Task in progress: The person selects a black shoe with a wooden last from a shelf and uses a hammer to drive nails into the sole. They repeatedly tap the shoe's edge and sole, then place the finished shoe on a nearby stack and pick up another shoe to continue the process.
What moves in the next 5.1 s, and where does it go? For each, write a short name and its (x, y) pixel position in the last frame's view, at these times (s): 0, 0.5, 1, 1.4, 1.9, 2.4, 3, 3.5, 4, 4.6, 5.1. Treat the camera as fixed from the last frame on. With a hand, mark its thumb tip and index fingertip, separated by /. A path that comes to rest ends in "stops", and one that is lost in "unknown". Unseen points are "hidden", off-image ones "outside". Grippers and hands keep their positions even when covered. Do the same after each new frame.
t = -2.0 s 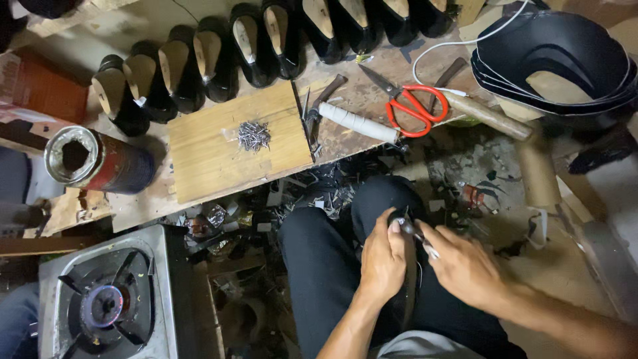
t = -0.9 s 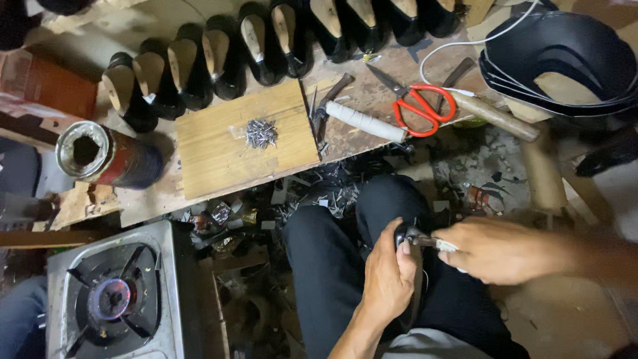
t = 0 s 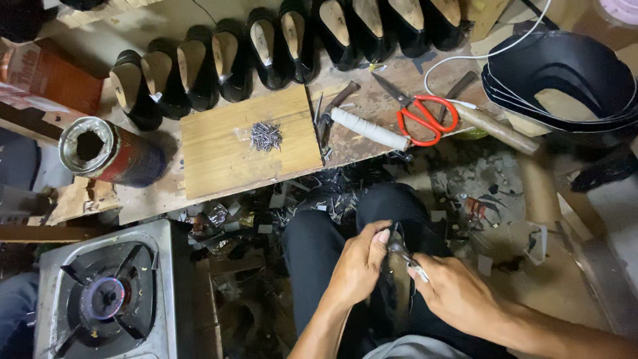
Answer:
black shoe on a last with tan insole: (396, 279) (386, 274) (391, 273) (391, 276) (391, 274) (387, 276) (388, 276) (384, 270) (385, 268) (377, 270) (377, 271)
lasting pliers with white-wrapped handles: (414, 265) (414, 309) (437, 323) (437, 323) (437, 323) (437, 323) (437, 323) (437, 323) (437, 323) (437, 323) (415, 330)
hammer with white-wrapped handle: (359, 126) (359, 126) (354, 121) (410, 237) (418, 241) (405, 246) (416, 248) (456, 280) (411, 228) (373, 121) (373, 121)
left hand: (385, 231)/(389, 224) (363, 230)/(363, 215) (372, 227)/(373, 215) (375, 230)/(376, 218) (376, 228)/(376, 215) (343, 220)/(372, 211) (330, 215)/(375, 208) (328, 214)/(374, 207) (331, 214)/(370, 202) (358, 213)/(354, 221) (363, 235)/(359, 218)
right hand: (413, 272)/(415, 269) (416, 314)/(415, 277) (359, 132)/(353, 107) (407, 257)/(414, 229) (415, 262)/(419, 239) (400, 258)/(398, 240) (419, 268)/(415, 249) (404, 268)/(406, 254) (405, 246)/(411, 225) (383, 167)/(380, 148) (424, 332)/(420, 327)

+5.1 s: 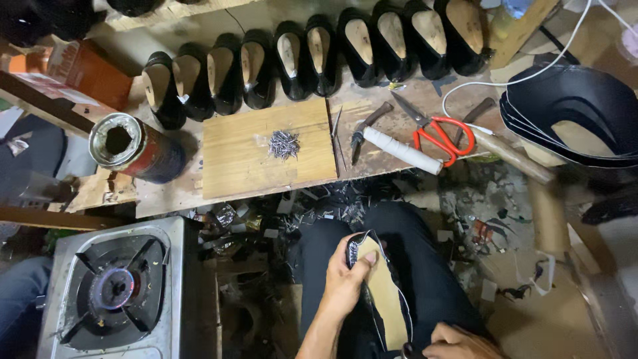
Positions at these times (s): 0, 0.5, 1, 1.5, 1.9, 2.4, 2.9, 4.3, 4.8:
black shoe on a last with tan insole: (384, 291) (381, 288) (389, 288) (396, 290) (407, 287) (394, 282) (373, 263) (368, 272) (365, 274)
lasting pliers with white-wrapped handles: (417, 353) (423, 341) (454, 304) (445, 298) (461, 287) (427, 280) (404, 268) (390, 274) (404, 294)
left hand: (372, 254)/(369, 236) (373, 257)/(366, 237) (385, 263)/(377, 242) (398, 277)/(388, 249) (417, 286)/(405, 256) (402, 274)/(389, 247) (366, 266)/(355, 225) (359, 280)/(358, 250) (351, 266)/(353, 247)
right hand: (425, 356)/(420, 350) outside/(426, 330) (451, 312)/(437, 299) (441, 309)/(430, 310) (463, 299)/(454, 296) (431, 289)/(415, 262) (416, 274)/(390, 234) (423, 270)/(378, 242) (398, 295)/(386, 286)

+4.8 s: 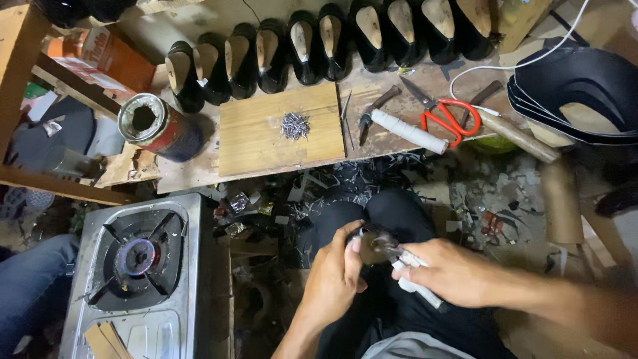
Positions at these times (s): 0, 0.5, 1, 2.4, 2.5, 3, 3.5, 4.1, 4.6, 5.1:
lasting pliers with white-wrapped handles: (407, 265) (401, 248) (385, 258) (392, 262) (393, 264) (402, 266) (401, 253) (395, 255) (393, 260) (389, 265)
left hand: (357, 240)/(361, 226) (368, 255)/(366, 231) (350, 238)/(354, 224) (358, 244)/(360, 228) (357, 245)/(359, 227) (360, 264)/(360, 235) (368, 258)/(365, 227) (358, 250)/(357, 230) stops
right hand: (403, 273)/(392, 265) (418, 260)/(384, 234) (388, 270)/(375, 239) (399, 276)/(381, 238) (398, 278)/(386, 249) (409, 274)/(389, 280) (416, 263)/(383, 234) (410, 266)/(379, 235) (407, 272)/(381, 237) (399, 278)/(379, 241)

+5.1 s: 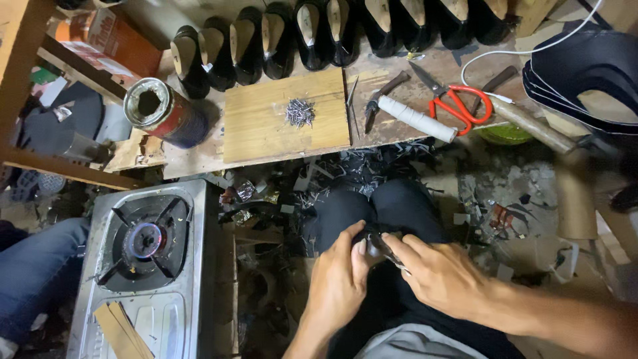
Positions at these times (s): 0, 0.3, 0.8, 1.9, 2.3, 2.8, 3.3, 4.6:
lasting pliers with white-wrapped handles: (394, 258) (396, 262) (401, 268) (400, 276) (390, 282) (399, 284) (403, 295) (399, 291)
left hand: (360, 240)/(359, 221) (363, 244)/(363, 226) (364, 250)/(363, 230) (369, 256)/(364, 238) (360, 253)/(357, 236) (370, 262)/(363, 247) (361, 265)/(357, 248) (360, 265)/(356, 246)
right hand: (403, 272)/(384, 234) (410, 277)/(390, 237) (411, 284)/(392, 258) (410, 293)/(400, 264) (393, 293)/(388, 267) (400, 294)/(397, 275) (398, 300)/(387, 306) (396, 293)/(387, 302)

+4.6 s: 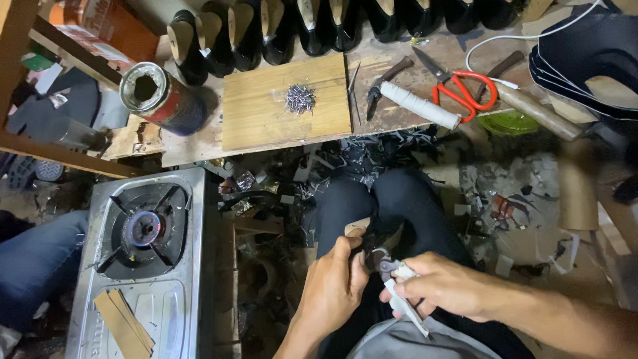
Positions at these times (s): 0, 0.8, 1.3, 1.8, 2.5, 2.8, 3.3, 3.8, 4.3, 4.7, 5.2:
black shoe on a last with tan insole: (379, 244) (370, 240) (357, 248) (389, 242) (394, 247) (395, 247) (396, 249) (392, 244) (395, 244) (394, 240) (390, 227)
lasting pliers with white-wrapped handles: (401, 282) (403, 256) (398, 291) (417, 302) stops
hammer with white-wrapped handle: (410, 102) (410, 102) (410, 102) (407, 97) (441, 218) (432, 212) (432, 193) (500, 219) (447, 228) (411, 105) (419, 109)
left hand: (362, 256)/(358, 238) (342, 233)/(344, 225) (316, 225)/(335, 229) (361, 179)/(381, 178) (378, 172)/(397, 185) (372, 170)/(394, 184) (369, 170)/(393, 184) (366, 170)/(390, 185) (370, 169)/(392, 181) (369, 171)/(391, 180) (364, 181)/(388, 180)
right hand: (398, 285)/(389, 293) (383, 257)/(379, 252) (391, 297)/(406, 293) (413, 120)/(416, 95) (444, 242)/(452, 220) (438, 224)/(454, 203) (433, 213)/(442, 194) (467, 233)/(468, 225) (442, 244)/(454, 233) (419, 127)/(419, 97) (417, 218)/(418, 198)

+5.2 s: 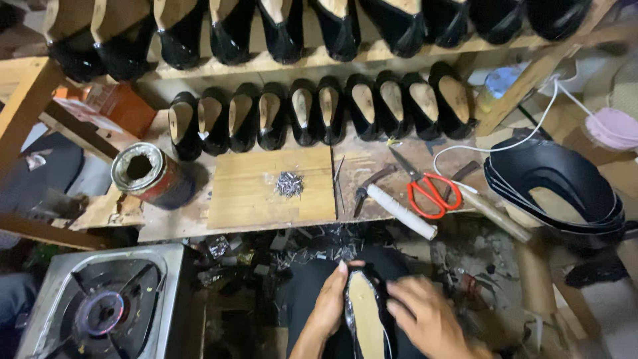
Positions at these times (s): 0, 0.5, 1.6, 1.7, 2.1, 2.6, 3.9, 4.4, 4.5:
black shoe on a last with tan insole: (367, 314) (355, 309) (384, 327) (377, 331) (378, 346) (383, 350) (379, 354) stops
left hand: (343, 265)/(365, 265) (325, 267)/(348, 264) (367, 348)/(350, 280) (384, 350)/(355, 276) (385, 341)/(358, 278) (395, 343)/(366, 275) (381, 349)/(358, 282) (377, 337)/(360, 285) (376, 339)/(361, 285)
right hand: (392, 306)/(393, 286) outside/(412, 328) (383, 319)/(375, 262) (374, 323)/(366, 271) (382, 325)/(368, 283) (396, 315)/(384, 300) (381, 335)/(366, 289) (372, 329)/(365, 296) (376, 328)/(366, 294)

